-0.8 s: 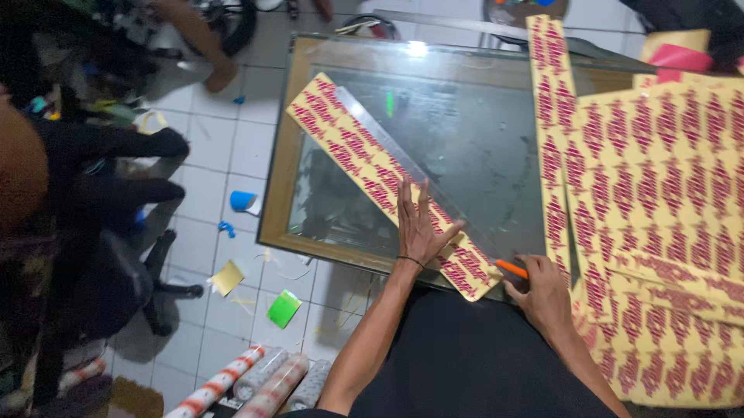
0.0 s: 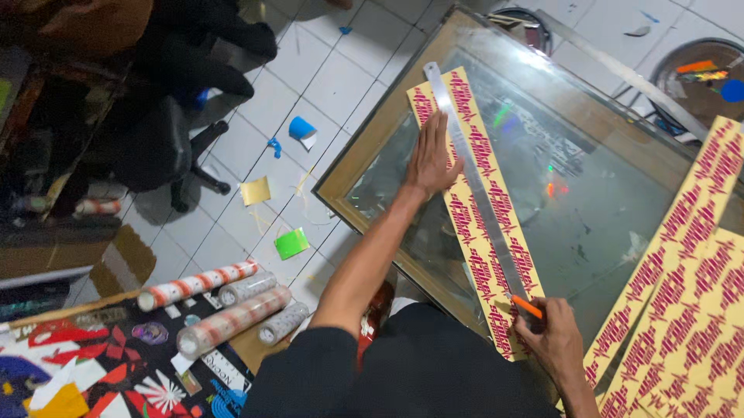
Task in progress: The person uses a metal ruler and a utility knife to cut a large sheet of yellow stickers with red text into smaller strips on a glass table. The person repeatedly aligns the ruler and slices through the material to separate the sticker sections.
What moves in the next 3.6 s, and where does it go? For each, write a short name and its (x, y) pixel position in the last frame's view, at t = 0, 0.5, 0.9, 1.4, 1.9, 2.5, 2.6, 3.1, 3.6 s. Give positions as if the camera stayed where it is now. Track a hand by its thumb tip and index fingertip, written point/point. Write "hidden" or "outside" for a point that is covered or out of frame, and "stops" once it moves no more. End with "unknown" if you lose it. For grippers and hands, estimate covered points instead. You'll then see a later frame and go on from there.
left hand: (466, 160)/(445, 117) (463, 150)/(446, 97) unknown

